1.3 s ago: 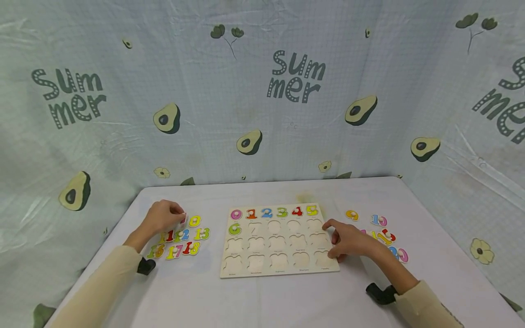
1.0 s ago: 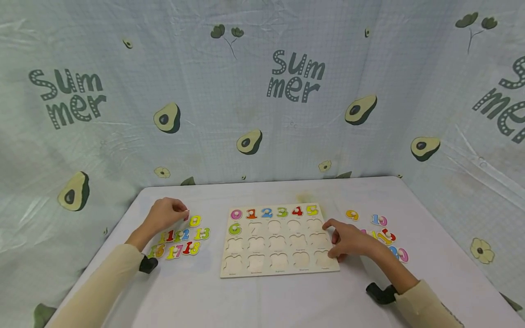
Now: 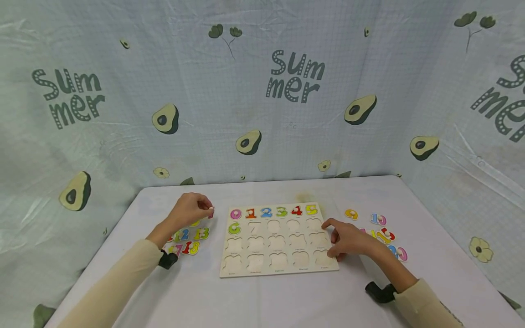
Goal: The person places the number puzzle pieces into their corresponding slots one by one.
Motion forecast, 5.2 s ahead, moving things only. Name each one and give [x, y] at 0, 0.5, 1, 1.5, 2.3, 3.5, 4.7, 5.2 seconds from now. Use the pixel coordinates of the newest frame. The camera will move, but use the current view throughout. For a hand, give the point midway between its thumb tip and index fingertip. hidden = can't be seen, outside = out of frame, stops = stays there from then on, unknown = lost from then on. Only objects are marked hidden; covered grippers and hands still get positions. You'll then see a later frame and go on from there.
pink number 7 puzzle piece: [211, 213] [221, 213] [234, 213] [244, 217] [252, 226] stops
left hand: [209, 210] [219, 210] [232, 210] [241, 215] [251, 225] [254, 227] [254, 227] [246, 216]

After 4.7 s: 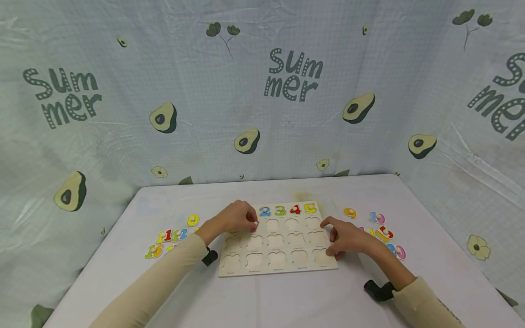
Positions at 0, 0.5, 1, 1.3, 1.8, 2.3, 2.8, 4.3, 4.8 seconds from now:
yellow number 8 puzzle piece: [193, 220] [193, 220] [193, 220] [193, 220] [193, 220] [193, 221] [194, 220] [198, 214] [210, 211]
left hand: [254, 226] [245, 215] [212, 204] [198, 207] [192, 213] [193, 218] [192, 219] [195, 213] [207, 211]

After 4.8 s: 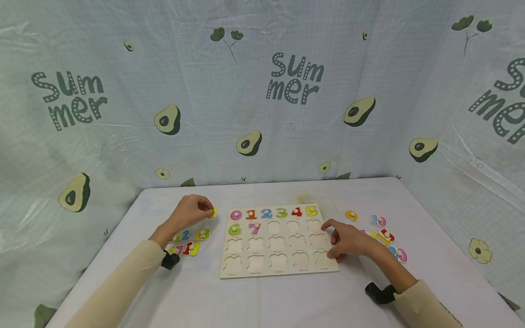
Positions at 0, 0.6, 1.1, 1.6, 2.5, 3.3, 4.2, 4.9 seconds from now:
yellow number 8 puzzle piece: [212, 212] [232, 208] [246, 208] [260, 213] [273, 223] stops
left hand: [209, 212] [229, 208] [243, 209] [257, 212] [271, 221] [271, 227] [272, 227] [261, 218]

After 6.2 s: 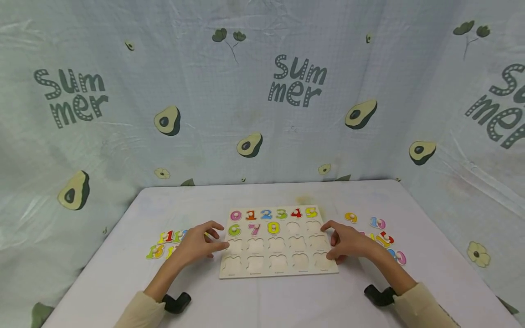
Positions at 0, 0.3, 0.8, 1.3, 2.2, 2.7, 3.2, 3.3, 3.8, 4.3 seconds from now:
left hand: [223, 238] [226, 246] [227, 254] stops
right hand: [320, 244] [320, 244] [320, 244] [319, 243] [345, 208] [344, 212] [345, 217] [345, 217] [345, 215] [343, 210]

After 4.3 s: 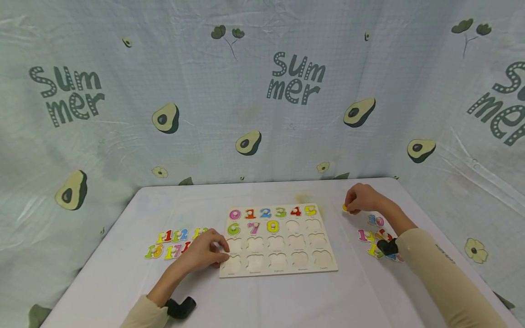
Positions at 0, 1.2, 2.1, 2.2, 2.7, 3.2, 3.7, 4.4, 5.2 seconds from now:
orange number 9 puzzle piece: [347, 209] [321, 207] [309, 211] [307, 211] [296, 216] [293, 223] stops
right hand: [342, 208] [318, 207] unknown

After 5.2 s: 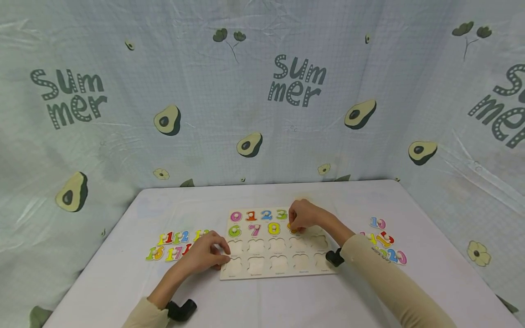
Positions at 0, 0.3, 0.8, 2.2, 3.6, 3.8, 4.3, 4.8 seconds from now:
right hand: [287, 228] [288, 229] [288, 229] [336, 206] [374, 224] [374, 224] [373, 222] [371, 216]

